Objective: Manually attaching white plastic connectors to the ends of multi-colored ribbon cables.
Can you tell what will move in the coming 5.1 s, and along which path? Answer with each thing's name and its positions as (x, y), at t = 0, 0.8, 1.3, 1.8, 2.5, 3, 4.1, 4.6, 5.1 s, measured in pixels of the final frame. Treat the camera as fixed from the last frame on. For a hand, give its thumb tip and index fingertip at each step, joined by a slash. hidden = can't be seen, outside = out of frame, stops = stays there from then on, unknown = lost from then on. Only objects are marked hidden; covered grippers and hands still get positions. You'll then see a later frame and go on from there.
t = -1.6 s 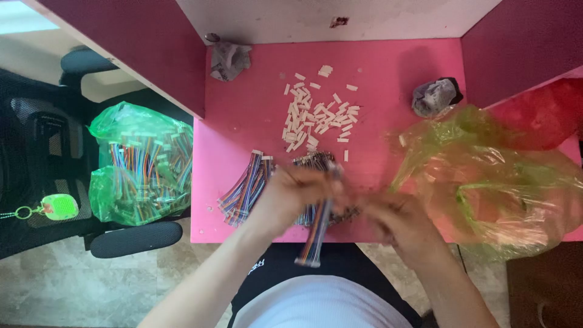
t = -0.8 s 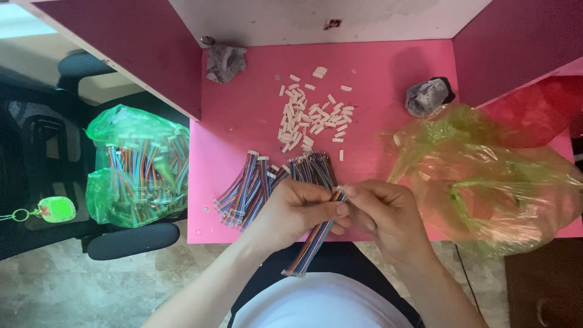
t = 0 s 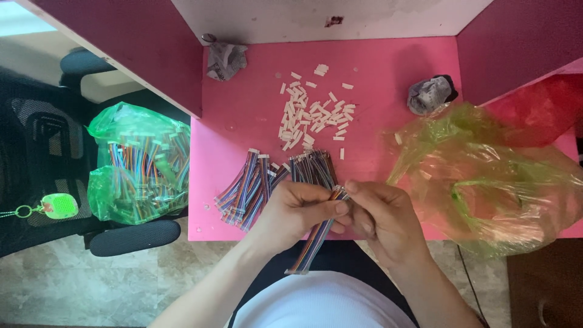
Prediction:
multi-colored ribbon cable: (318, 231) (316, 235) (310, 236) (310, 236) (300, 229) (300, 233) (292, 236) (289, 231) (287, 228)
white plastic connector: hidden hidden hidden hidden (341, 197) (337, 207) (344, 214) stops
left hand: (340, 207)/(346, 213) (337, 210)/(343, 213) (336, 208)/(339, 213) (336, 205)/(339, 214) (320, 203)/(328, 208) (326, 213)/(336, 218) (327, 221)/(330, 229) stops
right hand: (356, 184)/(347, 200) (354, 186)/(353, 208) (344, 187)/(333, 199) (349, 189)/(335, 194) (349, 197)/(336, 188) (344, 207)/(331, 212) (357, 211)/(342, 206) (356, 210)/(342, 206) (352, 215)/(342, 211)

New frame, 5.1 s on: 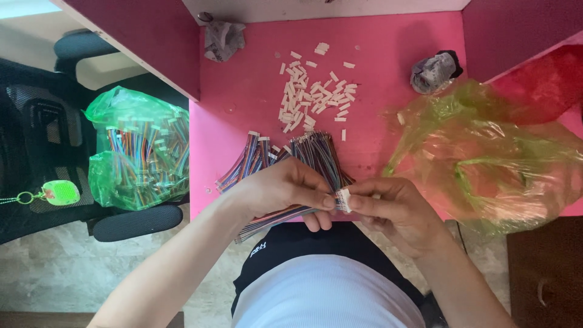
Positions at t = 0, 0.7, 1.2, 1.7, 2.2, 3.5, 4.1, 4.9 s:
multi-colored ribbon cable: (290, 214) (299, 208) (311, 197) (320, 191) (322, 189) (312, 193) (257, 174) (246, 173)
white plastic connector: (345, 200) (345, 197) (350, 185) (355, 183) (357, 181) (344, 183) (264, 142) (255, 141)
left hand: (331, 204)/(331, 212) (329, 199)/(329, 213) (343, 193)/(337, 206) (339, 202)/(340, 191) (336, 200)/(341, 190) (336, 194)/(334, 190) (278, 165)/(273, 158) (336, 202)/(346, 196)
right hand: (356, 200)/(346, 196) (349, 201)/(343, 196) (359, 185)/(352, 181) (361, 181)/(357, 180) (365, 180)/(361, 177) (349, 185)/(344, 178) (315, 208)/(332, 200) (346, 209)/(341, 221)

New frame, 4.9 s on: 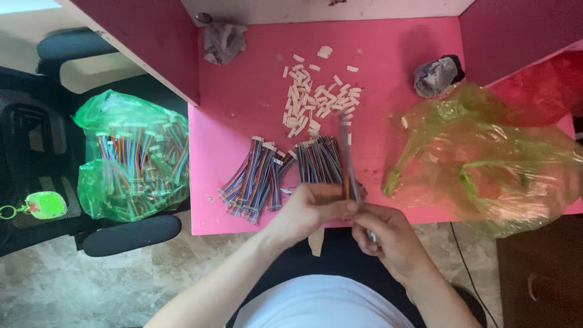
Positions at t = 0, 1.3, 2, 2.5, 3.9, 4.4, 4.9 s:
multi-colored ribbon cable: (348, 173) (325, 224) (320, 226) (322, 230) (319, 230) (309, 232) (280, 209)
left hand: (352, 207)/(361, 201) (349, 199)/(355, 200) (343, 199)/(350, 199) (346, 204)/(348, 210) (340, 200)/(349, 199) (333, 207)/(341, 208) (291, 179)/(300, 182)
right hand: (360, 214)/(354, 225) (371, 178)/(373, 209) (361, 191)/(351, 182) (363, 186)/(356, 202) (360, 179)/(344, 190) (360, 194)/(342, 179) (362, 154)/(356, 150)

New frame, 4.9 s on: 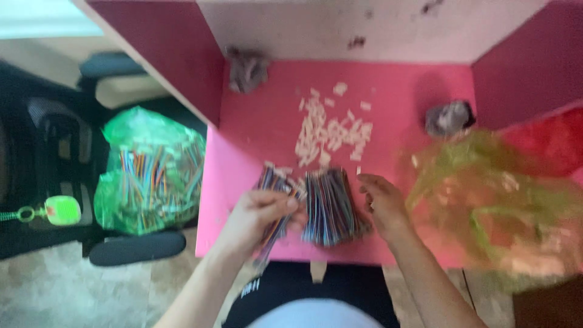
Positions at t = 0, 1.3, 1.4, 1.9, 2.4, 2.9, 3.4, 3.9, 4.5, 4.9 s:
multi-colored ribbon cable: (278, 230) (259, 241) (260, 243) (281, 234) (294, 234) (290, 244) (289, 245) (287, 238) (283, 238) (287, 233)
handful of white plastic connectors: hidden (333, 106) (345, 107) (336, 166) (358, 221) (381, 235) (383, 237) (382, 236) (374, 217) (370, 217)
left hand: (292, 202)/(301, 205) (266, 212)/(274, 215) (268, 214)/(275, 218) (298, 207)/(306, 212) (321, 204)/(331, 207) (327, 232)/(330, 237) (330, 234)/(331, 238) (328, 225)/(327, 231) (328, 227)/(326, 231) (325, 221)/(320, 229)
right hand: (365, 183)/(360, 179) (318, 106)/(315, 103) (333, 96)/(328, 92) (329, 141)/(320, 143) (342, 198)/(327, 194) (356, 215)/(346, 208) (357, 216)/(345, 210) (355, 212)/(344, 206) (344, 218)/(339, 214) (340, 222)/(335, 217)

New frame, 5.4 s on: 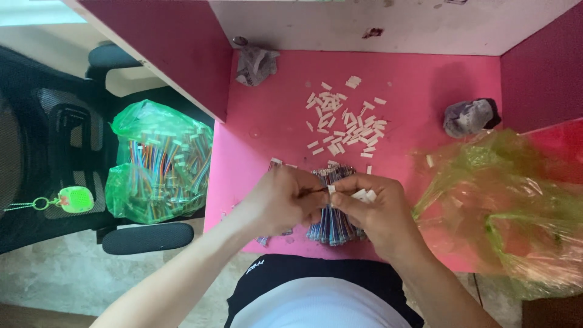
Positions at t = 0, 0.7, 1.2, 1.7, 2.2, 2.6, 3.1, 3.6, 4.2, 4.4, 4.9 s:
multi-colored ribbon cable: (291, 205) (294, 208) (276, 203) (276, 203) (276, 203) (276, 203) hidden hidden hidden hidden hidden
multi-colored ribbon cable: hidden hidden (348, 197) (348, 201) (353, 197) (350, 185) (344, 175) (321, 220) (322, 230) (322, 229) (317, 224)
white plastic connector: (332, 193) (330, 194) (300, 178) (300, 178) (300, 178) (300, 178) hidden hidden hidden hidden hidden
handful of white plastic connectors: (364, 196) (363, 201) (402, 206) (386, 221) (398, 236) (394, 244) (388, 228) (400, 222) (394, 221) (391, 222) (384, 227)
left hand: (325, 199)/(319, 210) (324, 200)/(323, 206) (349, 240)/(346, 224) (340, 233)/(337, 232) (366, 216)/(370, 194) (364, 221)/(374, 222) (344, 178)/(356, 182) (343, 167)/(355, 166) (356, 203)/(361, 207) (354, 204)/(361, 207) (349, 198)/(355, 204)
right hand: (334, 198)/(332, 190) (338, 193)/(334, 191) (395, 170)/(383, 176) (365, 211)/(364, 228) (377, 204)/(378, 219) (373, 217)/(370, 226) (358, 225)/(358, 236) (364, 220)/(352, 218) (369, 185)/(356, 190) (366, 188)/(357, 188) (368, 184)/(351, 191)

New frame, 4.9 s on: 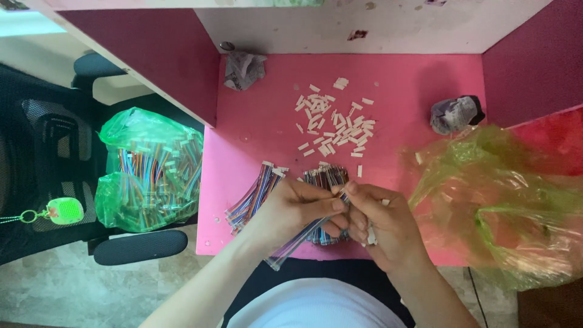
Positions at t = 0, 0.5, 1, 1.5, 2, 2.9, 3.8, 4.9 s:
multi-colored ribbon cable: (307, 230) (307, 228) (304, 228) (300, 236) (302, 233) (287, 234) (290, 230) (297, 233)
white plastic connector: hidden hidden hidden (345, 201) (341, 206) (347, 217) (351, 217) (351, 211)
handful of white plastic connectors: (373, 230) (366, 232) (360, 231) (367, 221) (365, 241) (384, 239) (382, 243) (374, 240)
left hand: (337, 203)/(343, 208) (333, 201)/(341, 206) (328, 202)/(335, 206) (324, 211)/(333, 215) (328, 211)/(338, 216) (330, 228)/(328, 235) (329, 223)/(329, 231) (332, 218)/(338, 225)
right hand: (355, 188)/(338, 196) (360, 181)/(346, 206) (353, 185)/(349, 219) (365, 196)/(355, 196) (347, 212)/(334, 208) (358, 213)/(339, 208) (362, 212)/(346, 218) (364, 203)/(354, 219)

